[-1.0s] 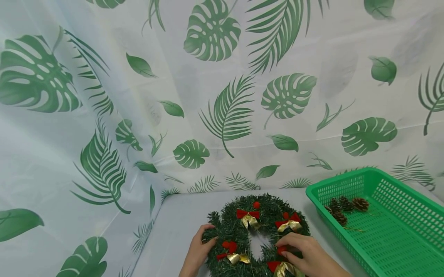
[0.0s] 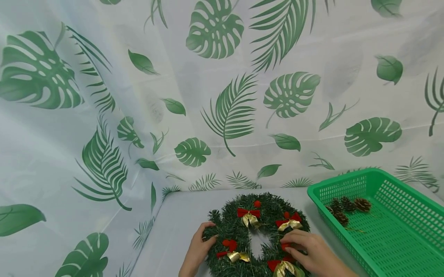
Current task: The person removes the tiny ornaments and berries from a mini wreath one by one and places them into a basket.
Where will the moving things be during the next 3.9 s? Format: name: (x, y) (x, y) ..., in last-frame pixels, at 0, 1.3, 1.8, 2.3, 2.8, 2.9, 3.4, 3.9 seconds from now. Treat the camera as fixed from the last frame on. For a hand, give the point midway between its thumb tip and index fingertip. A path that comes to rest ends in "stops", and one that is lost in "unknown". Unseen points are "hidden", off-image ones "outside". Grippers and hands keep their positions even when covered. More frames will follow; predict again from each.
small red berry: (285, 246) (291, 242) (303, 236) (325, 224) (335, 216) (335, 215) (340, 206) (344, 206)
right hand: (289, 247) (295, 242) (307, 237) (330, 226) (338, 218) (338, 217) (344, 208) (348, 205)

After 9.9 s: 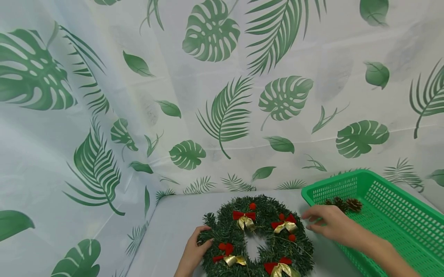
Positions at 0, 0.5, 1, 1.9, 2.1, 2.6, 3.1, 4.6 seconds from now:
small red berry: (291, 238) (291, 238) (291, 238) (292, 236) (293, 236) (294, 234) (299, 229) (334, 210)
right hand: (312, 225) (303, 233) (298, 237) (297, 240) (296, 240) (297, 237) (302, 233) (340, 213)

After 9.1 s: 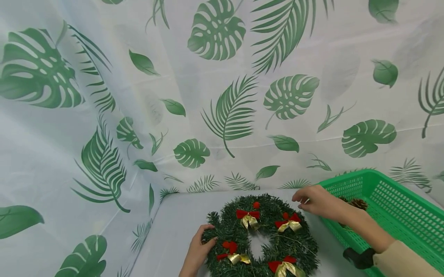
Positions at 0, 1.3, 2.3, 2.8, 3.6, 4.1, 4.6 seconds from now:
small red berry: (286, 216) (285, 213) (285, 213) (285, 212) (293, 204) (310, 199) (328, 197)
right hand: (302, 205) (289, 213) (289, 216) (288, 213) (297, 206) (314, 203) (332, 201)

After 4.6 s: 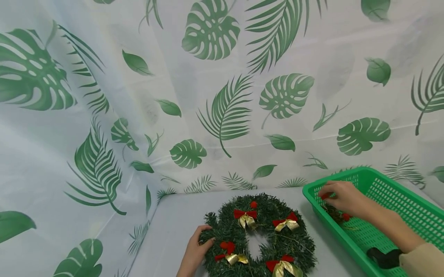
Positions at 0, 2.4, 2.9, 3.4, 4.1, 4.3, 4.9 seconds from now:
small red berry: (325, 195) hidden (357, 215) stops

